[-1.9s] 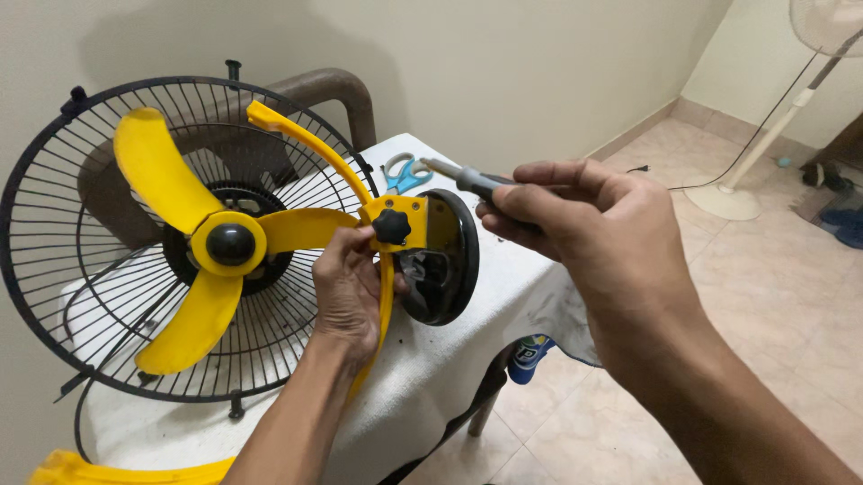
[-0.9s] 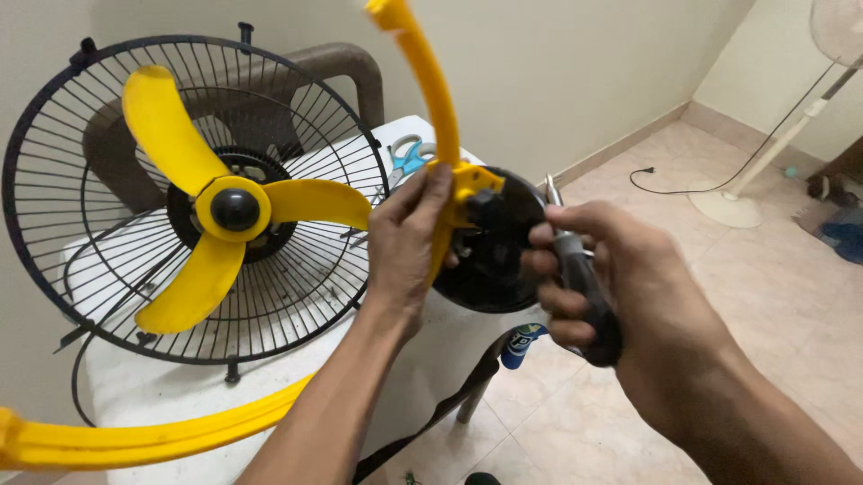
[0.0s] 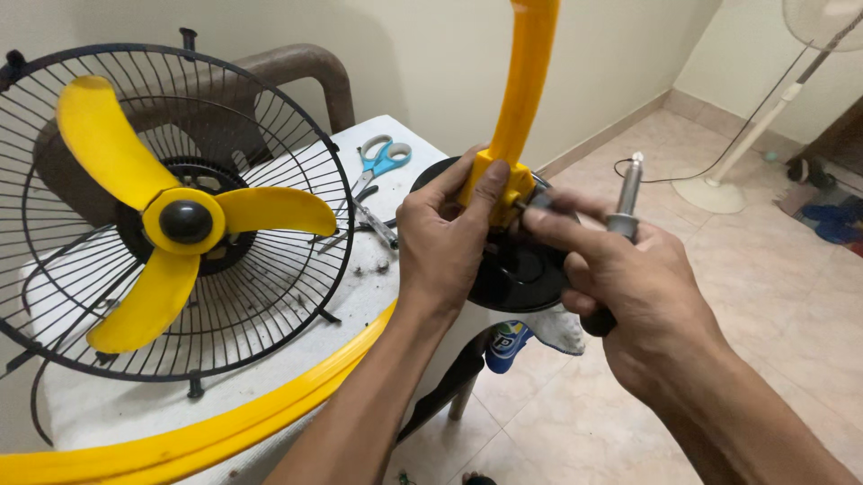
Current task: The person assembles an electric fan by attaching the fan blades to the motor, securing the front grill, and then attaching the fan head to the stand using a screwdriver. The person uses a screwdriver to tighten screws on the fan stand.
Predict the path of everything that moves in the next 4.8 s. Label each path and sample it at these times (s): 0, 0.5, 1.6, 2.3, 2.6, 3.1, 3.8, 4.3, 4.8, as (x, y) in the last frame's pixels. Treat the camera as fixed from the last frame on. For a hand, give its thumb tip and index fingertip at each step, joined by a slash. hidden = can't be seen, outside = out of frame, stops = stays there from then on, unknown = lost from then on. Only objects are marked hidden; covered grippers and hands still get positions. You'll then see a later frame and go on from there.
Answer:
yellow fan stand with round black base: (502, 189) (497, 188) (475, 187) (478, 196) (470, 197) (471, 190) (469, 200) (471, 206) (405, 194)
black and grey screwdriver: (620, 229) (595, 223) (579, 226) (562, 208) (549, 205) (585, 222) (542, 206) (532, 248) (611, 217)
black star knob: (538, 203) (524, 220) (513, 200) (509, 223) (501, 220) (509, 201) (505, 220) outside outside
left hand: (500, 163)/(494, 146) (496, 161)/(488, 141) (472, 166)/(469, 151) (476, 173)/(467, 156) (469, 173)/(456, 156) (469, 168)/(463, 158) (466, 175)/(458, 162) (464, 183)/(450, 169) (367, 164)/(388, 163)
right hand: (544, 210)/(553, 210) (534, 195)/(532, 193) (512, 200)/(504, 223) (527, 202)/(510, 231) (519, 199)/(504, 239) (510, 210)/(522, 199) (511, 205)/(502, 238) (505, 224)/(494, 247) (579, 181)/(559, 207)

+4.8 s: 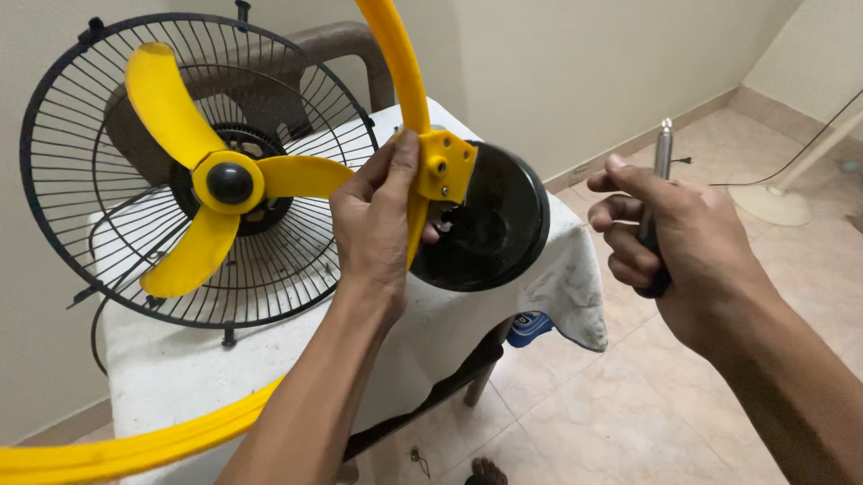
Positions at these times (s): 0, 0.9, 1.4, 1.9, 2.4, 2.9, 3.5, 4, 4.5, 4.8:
yellow fan stand with round black base: (442, 168) (485, 138) (473, 158) (434, 169) (507, 89) (526, 123) (449, 77) (467, 67) (471, 7) outside
black and grey screwdriver: (654, 209) (618, 160) (587, 145) (541, 163) (623, 95) (653, 66) (672, 122) (653, 332) (811, 28) outside
left hand: (408, 134)/(428, 138) (482, 113)/(483, 127) (447, 132)/(462, 160) (393, 148)/(403, 179) (499, 56)/(487, 90) (492, 66)/(525, 74) (419, 41)/(444, 61) outside outside outside
right hand: (623, 169)/(599, 196) (602, 124)/(570, 102) (589, 116)/(540, 136) (519, 115)/(478, 146) (621, 25)/(552, 68) (679, 71)/(643, 43) outside/(569, 8) (635, 277)/(611, 291) (797, 30)/(750, 36) outside

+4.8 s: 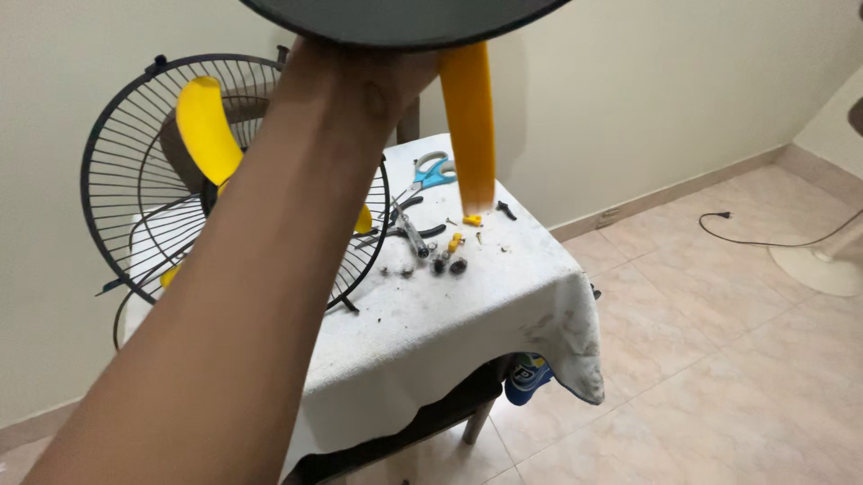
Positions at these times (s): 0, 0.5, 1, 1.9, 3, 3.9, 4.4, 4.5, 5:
yellow fan stand with round black base: (452, 34) (462, 45) (548, 55) (796, 49) (812, 34) (731, 45) (724, 29) (710, 40) (685, 59)
black and grey screwdriver: (719, 90) outside (816, 69) outside hidden outside (789, 120) (767, 132) (721, 171)
left hand: outside outside outside (730, 102)/(695, 145) (697, 129)/(641, 164) (593, 135)/(609, 129) (573, 134)/(565, 141) (555, 137)/(557, 141) (671, 133)/(641, 128)
right hand: (793, 40)/(759, 43) outside/(637, 6) outside outside outside (810, 48)/(826, 55) (795, 49)/(831, 49) (781, 66)/(811, 63) (736, 102)/(761, 105)

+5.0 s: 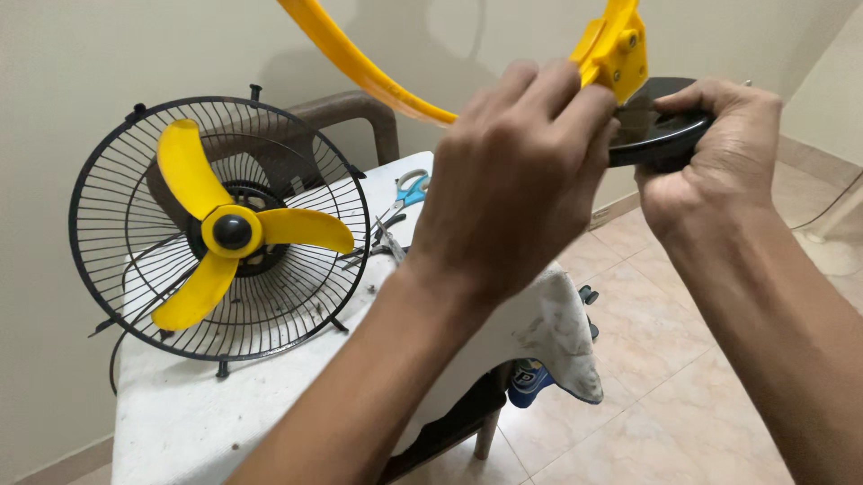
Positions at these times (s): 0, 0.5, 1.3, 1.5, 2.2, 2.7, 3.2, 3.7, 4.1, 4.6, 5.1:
yellow fan stand with round black base: (614, 61) (546, 99) (460, 89) (457, 105) (462, 133) (462, 173) (438, 246) (431, 263) (433, 265) stops
black and grey screwdriver: (670, 159) (608, 196) (679, 75) (560, 62) (555, 112) (549, 158) (509, 242) (494, 260) (499, 279) (497, 286) (504, 280)
left hand: (598, 128)/(575, 126) (521, 117)/(475, 82) (455, 112)/(460, 83) (449, 126)/(461, 98) (457, 157)/(470, 134) (463, 195)/(473, 180) (438, 267)/(430, 234) (431, 288)/(424, 250) (432, 289)/(425, 256) stops
right hand: (672, 95)/(697, 94) (608, 128)/(617, 125) (651, 13)/(609, 45) (586, 87)/(589, 80) (553, 131)/(572, 105) (531, 174)/(541, 148) (530, 221)/(523, 227) (518, 237)/(532, 253) (523, 255)/(520, 266) (519, 262)/(518, 280) (524, 270)/(518, 262)

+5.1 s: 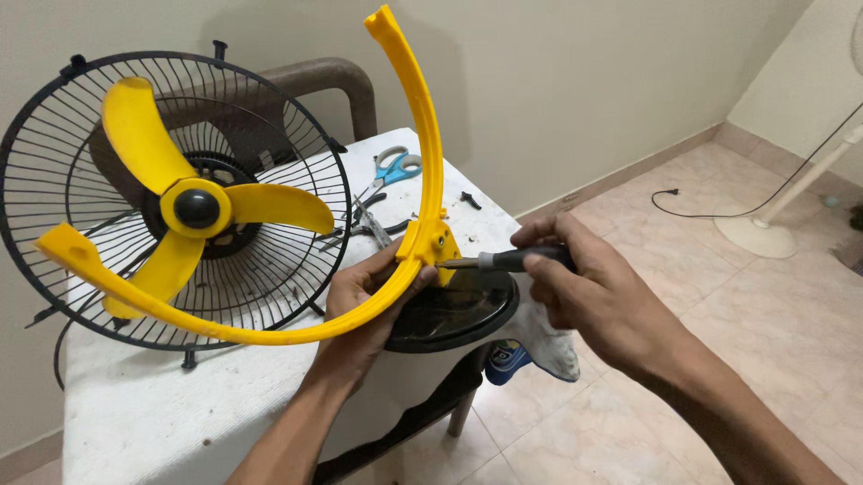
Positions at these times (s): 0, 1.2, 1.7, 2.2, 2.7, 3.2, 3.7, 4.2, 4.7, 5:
right hand: (528, 250)/(518, 242) (527, 244)/(517, 243) (527, 235)/(520, 239) (536, 233)/(520, 243) (537, 238)/(524, 246) (533, 245)/(519, 252) (525, 239)/(512, 252) (524, 237)/(509, 254) (528, 241)/(513, 254) (522, 250)/(513, 260)

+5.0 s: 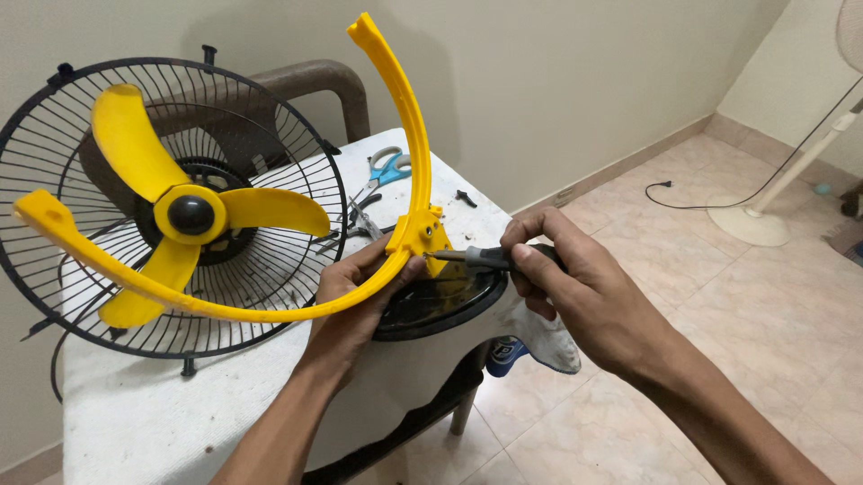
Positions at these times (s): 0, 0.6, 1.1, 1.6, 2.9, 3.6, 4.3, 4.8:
yellow fan stand with round black base: (422, 241) (420, 239) (420, 238) (421, 240) (428, 254) stops
black and grey screwdriver: (492, 257) (490, 252) (489, 253) (488, 254) (494, 279) (471, 278) (466, 273) (466, 281)
left hand: (420, 264)/(413, 231) (417, 260)/(410, 227) (418, 262)/(409, 229) (418, 263)/(409, 232) (422, 277)/(419, 237) (415, 270)/(412, 236) (403, 268)/(408, 233) (397, 281)/(416, 233)
right hand: (517, 248)/(509, 257) (519, 252)/(504, 251) (519, 248)/(501, 251) (513, 253)/(500, 251) (507, 266)/(502, 294) (468, 298)/(463, 280) (456, 278)/(468, 284) (458, 288)/(456, 296)

